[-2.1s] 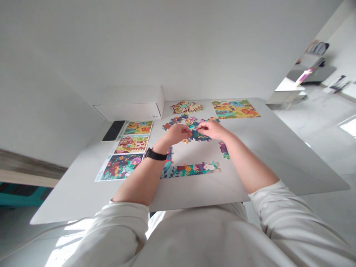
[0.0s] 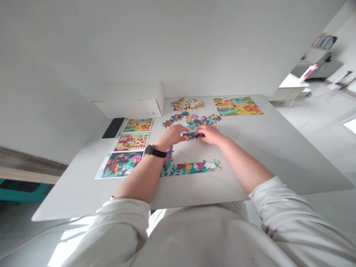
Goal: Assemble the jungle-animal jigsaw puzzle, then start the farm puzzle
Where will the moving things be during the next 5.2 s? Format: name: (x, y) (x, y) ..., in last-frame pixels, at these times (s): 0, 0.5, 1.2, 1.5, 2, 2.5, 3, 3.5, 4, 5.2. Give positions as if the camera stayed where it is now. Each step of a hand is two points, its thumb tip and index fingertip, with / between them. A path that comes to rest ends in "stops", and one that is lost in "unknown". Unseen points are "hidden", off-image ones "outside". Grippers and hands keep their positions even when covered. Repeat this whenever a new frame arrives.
left hand: (186, 138)/(189, 133) (186, 139)/(191, 136) (186, 140)/(191, 135) (186, 139)/(191, 135) (186, 139)/(191, 134) (183, 132)/(185, 126) (176, 122)/(177, 119) (180, 119)/(181, 118) (178, 120)/(180, 120) (189, 121)/(192, 117)
right hand: (199, 138)/(195, 136) (199, 138)/(195, 137) (217, 129)/(212, 127) (215, 134)/(211, 131) (221, 145)/(222, 142) (220, 146)/(221, 143) (219, 140)/(220, 137) (212, 124)/(211, 121) (200, 122)/(198, 120) (202, 118)/(203, 118)

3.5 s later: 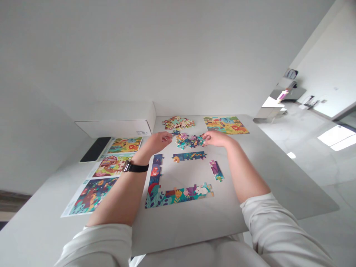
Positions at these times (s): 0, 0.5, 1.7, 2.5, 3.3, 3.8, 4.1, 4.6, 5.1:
dark blue puzzle piece: hidden (190, 137) (191, 142) (194, 153) (201, 147) (208, 150) (208, 152) stops
left hand: (171, 141)/(172, 139) (169, 141)/(171, 140) (180, 143)/(183, 139) (190, 161)/(190, 153) (191, 160)/(193, 151) (193, 166)/(195, 159) stops
right hand: (204, 144)/(202, 141) (192, 141)/(189, 139) (193, 140)/(194, 139) (197, 154)/(198, 152) (204, 149)/(203, 144) (212, 148)/(209, 146) (210, 151)/(208, 149) stops

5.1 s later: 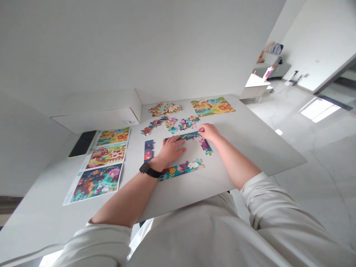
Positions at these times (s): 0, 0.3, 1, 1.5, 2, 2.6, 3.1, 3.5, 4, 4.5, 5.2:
left hand: (184, 148)/(185, 142) (183, 148)/(185, 142) (183, 148)/(184, 142) (170, 131)/(171, 126) (164, 141)/(163, 134) (168, 141)/(167, 138) unknown
right hand: (199, 133)/(198, 131) (199, 133)/(198, 132) (201, 132)/(200, 132) (202, 144)/(204, 142) (201, 137)/(200, 132) (199, 135)/(199, 131) (199, 123)/(198, 121) (190, 112)/(186, 111) (184, 118)/(179, 117) (177, 128)/(173, 127) (172, 133)/(169, 132)

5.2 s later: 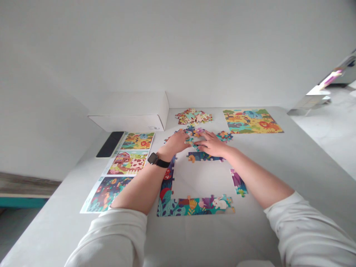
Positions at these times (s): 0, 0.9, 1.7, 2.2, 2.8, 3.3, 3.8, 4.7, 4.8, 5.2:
short purple puzzle edge strip: (239, 183) (239, 183) (239, 183) (239, 183) (239, 183) (239, 183) (239, 183) (239, 183) (241, 180) (238, 175)
green and yellow puzzle corner piece: hidden hidden (216, 152) (221, 193) (224, 187) (237, 194) (244, 205) (244, 208) stops
left hand: (190, 145)/(189, 140) (189, 146)/(189, 139) (214, 154)/(207, 156) (218, 176)/(211, 179) (220, 177)/(211, 180) (223, 189)/(224, 189) (225, 207)/(231, 199) (224, 209)/(234, 206) stops
right hand: (198, 147)/(194, 144) (202, 139)/(200, 138) (219, 146)/(218, 148) (223, 193)/(223, 186) (225, 184)/(229, 181) (235, 189)/(233, 179) (241, 199)/(241, 192) (248, 190)/(242, 181) (249, 188)/(242, 177) (243, 183)/(235, 173)

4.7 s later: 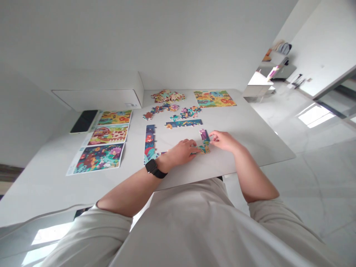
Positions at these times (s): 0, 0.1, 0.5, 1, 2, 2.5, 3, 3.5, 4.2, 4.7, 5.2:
left hand: (194, 155)/(201, 153) (194, 155)/(201, 153) (194, 155)/(200, 153) (194, 155)/(200, 152) (196, 155)/(201, 148) (196, 155)/(201, 149) (196, 155)/(201, 149) (197, 154)/(201, 148) (197, 155)/(203, 149) (197, 155)/(203, 148) (200, 157)/(205, 147)
right hand: (210, 143)/(207, 138) (212, 142)/(207, 136) (208, 141)/(202, 135) (206, 141)/(201, 139) (205, 141)/(201, 139) (207, 141)/(203, 140) (209, 135)/(207, 132) (212, 133)/(210, 131) (211, 135)/(209, 134) (210, 135)/(209, 135) (208, 136)/(208, 136)

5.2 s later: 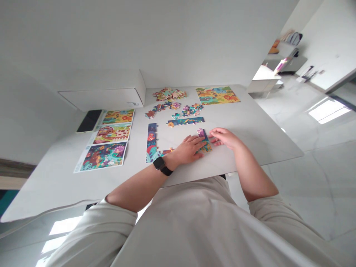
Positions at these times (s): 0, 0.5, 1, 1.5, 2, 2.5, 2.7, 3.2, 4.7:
left hand: (202, 155)/(207, 145) (203, 155)/(206, 146) (201, 153)/(203, 144) (171, 125)/(172, 118) (166, 127)/(167, 119) (151, 120)/(151, 118) (160, 126)/(160, 122) (165, 127)/(167, 123) (145, 89)/(146, 96)
right hand: (210, 134)/(210, 134) (209, 133)/(208, 133) (205, 138)/(201, 136) (205, 122)/(200, 119) (199, 124)/(197, 122) (199, 123)/(196, 121) (201, 122)/(196, 121) (202, 122)/(197, 121) (195, 92)/(191, 90)

